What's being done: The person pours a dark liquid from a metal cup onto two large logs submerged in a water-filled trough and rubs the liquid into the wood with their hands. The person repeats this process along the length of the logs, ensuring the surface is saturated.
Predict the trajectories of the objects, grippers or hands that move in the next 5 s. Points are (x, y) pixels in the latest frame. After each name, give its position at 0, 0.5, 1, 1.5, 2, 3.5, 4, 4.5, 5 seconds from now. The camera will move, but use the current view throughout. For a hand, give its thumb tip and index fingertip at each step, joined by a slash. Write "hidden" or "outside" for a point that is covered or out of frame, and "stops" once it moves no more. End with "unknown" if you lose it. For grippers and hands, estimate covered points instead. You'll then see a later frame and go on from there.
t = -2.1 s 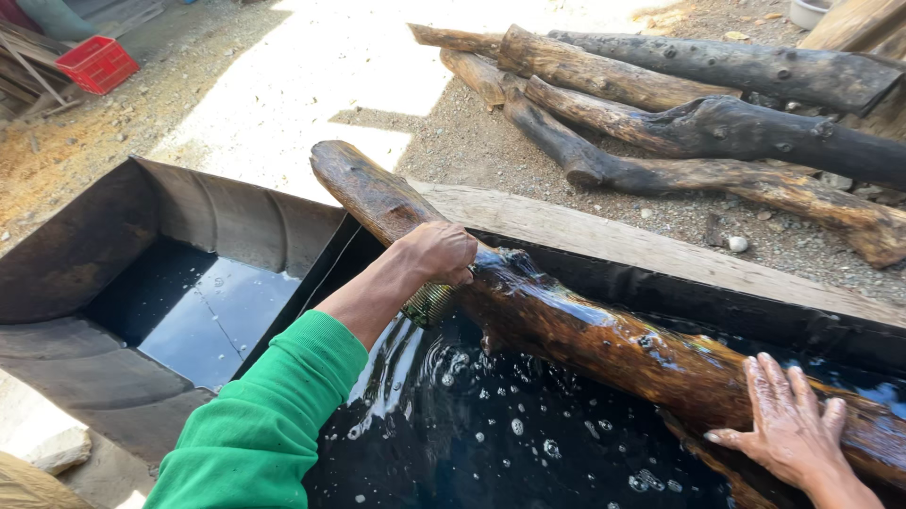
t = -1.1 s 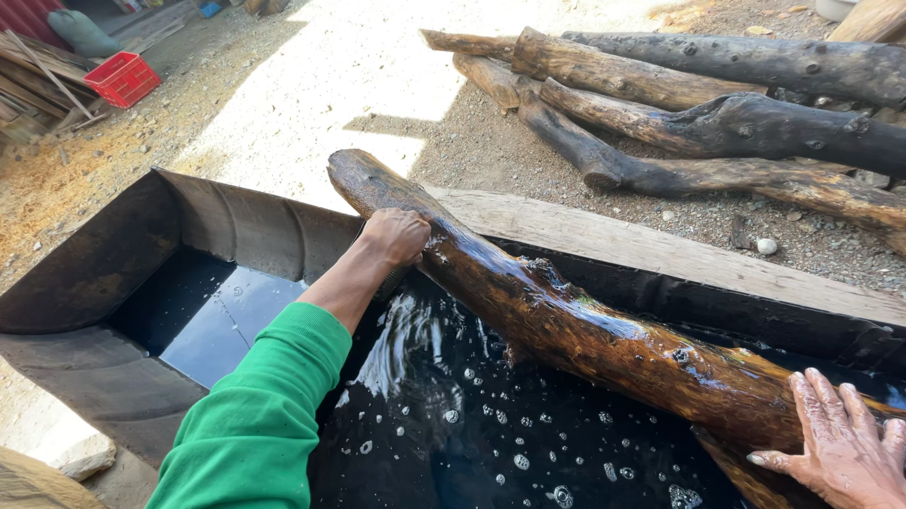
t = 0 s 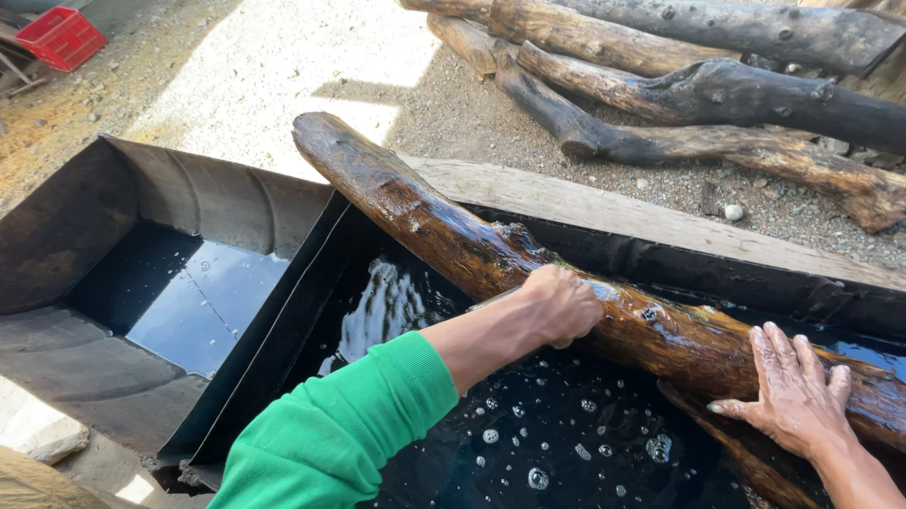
ribbed metal can with green label: (455, 349) (474, 376) (431, 440) (429, 452) (390, 472) stops
left hand: (570, 330)/(554, 325) (497, 359)/(472, 352) (429, 403)/(419, 419) (434, 426)/(425, 430) outside outside outside outside outside/(394, 507)
right hand: (698, 401)/(746, 313) (695, 402)/(745, 315) (705, 398)/(757, 311) (711, 401)/(763, 316) (557, 377)/(553, 370) (532, 325)/(528, 319) (527, 322)/(525, 321) (528, 346)/(525, 342) (523, 390)/(516, 380)

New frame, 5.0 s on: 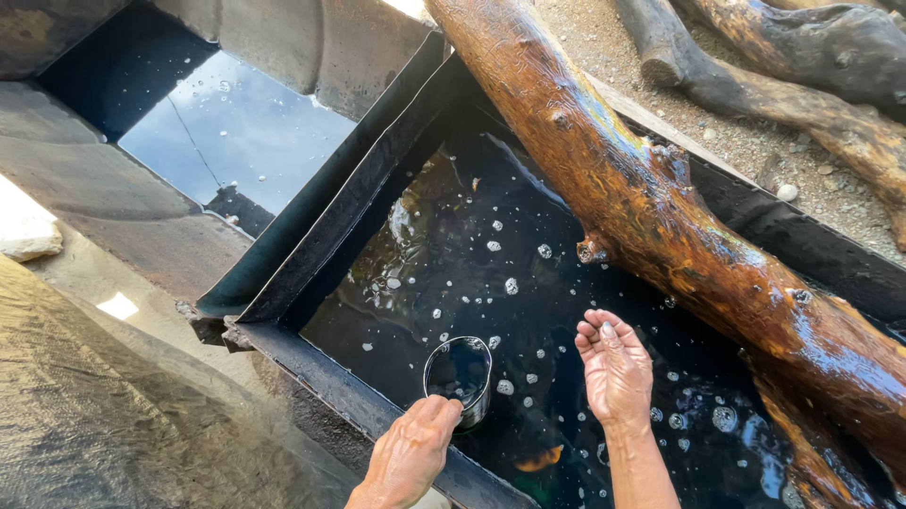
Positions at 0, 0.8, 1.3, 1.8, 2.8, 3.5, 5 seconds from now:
ribbed metal can with green label: (459, 380) (465, 369) (481, 356) (464, 291) (449, 78) (491, 128) (516, 144)
left hand: (444, 430)/(455, 411) (454, 406)/(461, 392) (470, 355)/(475, 348) (457, 302)/(447, 298) (454, 71)/(448, 67) (508, 108)/(501, 111) (556, 124)/(550, 125)
right hand: (607, 329)/(601, 317) (615, 403)/(615, 393) (630, 377)/(638, 375) (581, 302)/(570, 300) (543, 107)/(547, 73) (598, 162)/(608, 129) (608, 223)/(599, 192)

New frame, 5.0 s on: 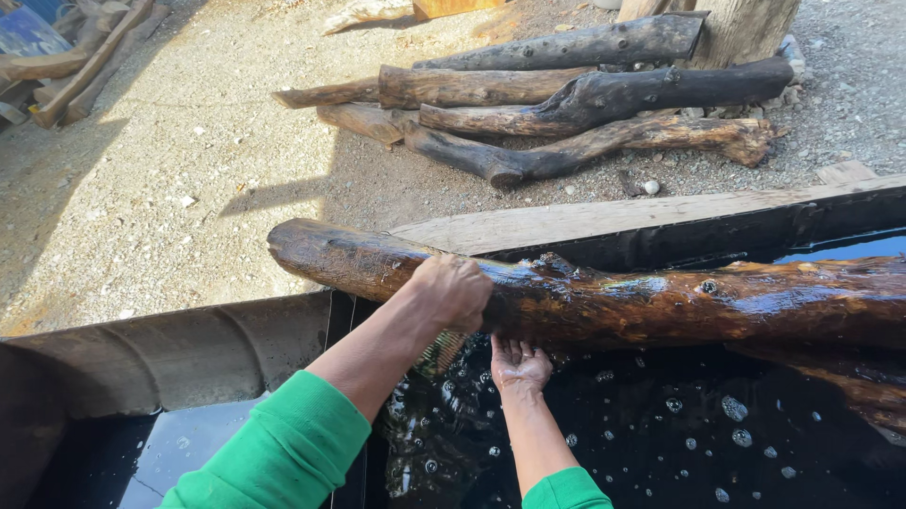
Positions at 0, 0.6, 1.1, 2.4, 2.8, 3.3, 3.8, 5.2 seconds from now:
ribbed metal can with green label: (446, 336) (466, 386) (454, 506) outside (483, 503) (450, 424) (388, 324) (398, 317)
left hand: (462, 306)/(458, 307) (458, 382)/(452, 375) outside (465, 499)/outside (469, 484)/(463, 490) (453, 433)/(441, 438) (393, 328)/(380, 328) (402, 305)/(393, 305)
right hand: (551, 333)/(528, 314) (527, 333)/(513, 329) (528, 328)/(523, 327) (563, 477)/(565, 466) (568, 465)/(577, 463) (575, 334)/(583, 261) (567, 337)/(577, 265) (574, 339)/(584, 274)

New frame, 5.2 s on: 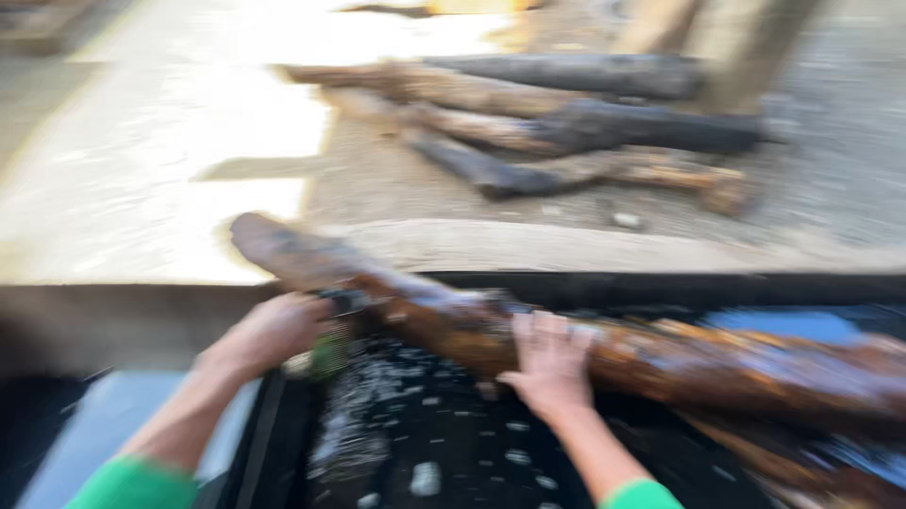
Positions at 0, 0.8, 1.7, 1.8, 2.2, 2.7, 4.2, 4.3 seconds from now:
ribbed metal can with green label: (324, 336) (306, 345) (295, 338) (299, 339) (325, 345) (318, 341) (358, 323) (358, 321)
left hand: (330, 325)/(321, 323) (322, 323)/(311, 326) (316, 312)/(308, 313) (321, 313)/(311, 316) (344, 321)/(330, 322) (341, 308)/(330, 316) (412, 345)/(408, 340) (404, 355)/(406, 344)

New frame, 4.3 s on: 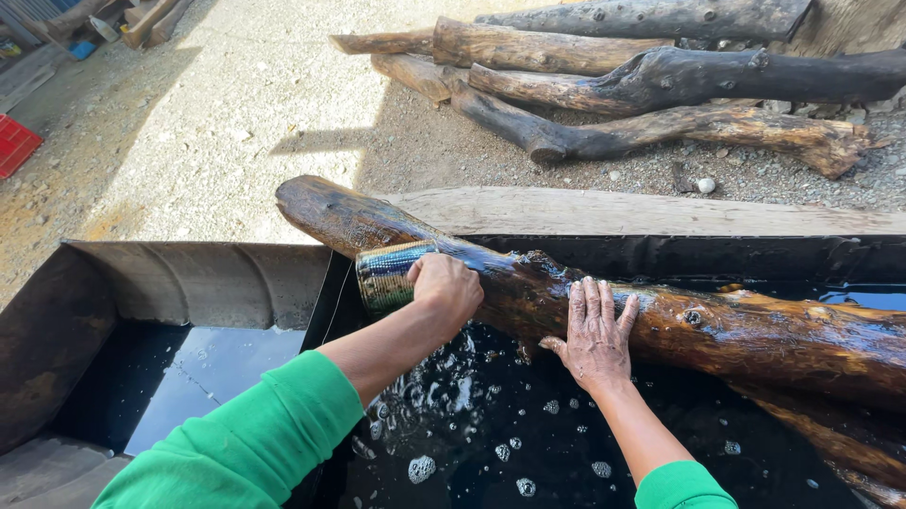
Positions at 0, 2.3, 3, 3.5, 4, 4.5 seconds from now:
ribbed metal can with green label: (395, 276) outside outside outside (448, 477) (444, 469)
left hand: (440, 312)/(443, 301) outside outside outside outside/(442, 504) (452, 504)/(449, 498)
right hand: (541, 343)/(578, 280) outside outside outside outside outside

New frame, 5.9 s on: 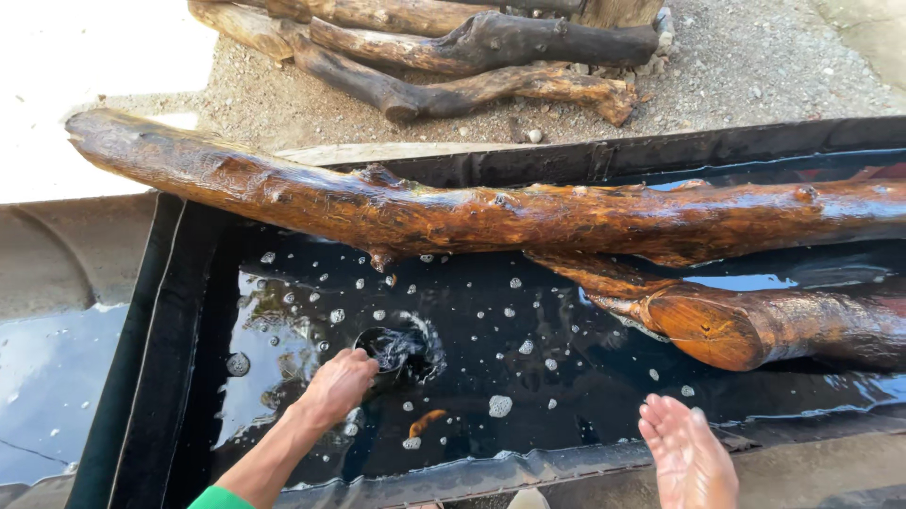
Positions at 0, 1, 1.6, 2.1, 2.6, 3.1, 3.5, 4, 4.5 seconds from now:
ribbed metal can with green label: (385, 361) (510, 244) (520, 229) (527, 230) (588, 238) (528, 248) (451, 251) (506, 250) (580, 247)
left hand: (373, 380)/(371, 376) (507, 258)/(498, 253) (521, 235)/(508, 232) (526, 237)/(519, 231) (593, 250)/(582, 243) (540, 241)/(532, 240) (467, 228)/(458, 233) (521, 232)/(506, 236) (592, 231)/(581, 231)
right hand: (706, 413)/(671, 400) (522, 252)/(536, 184) (529, 247)/(536, 187) (599, 249)/(590, 185) (599, 249)/(598, 187) stops

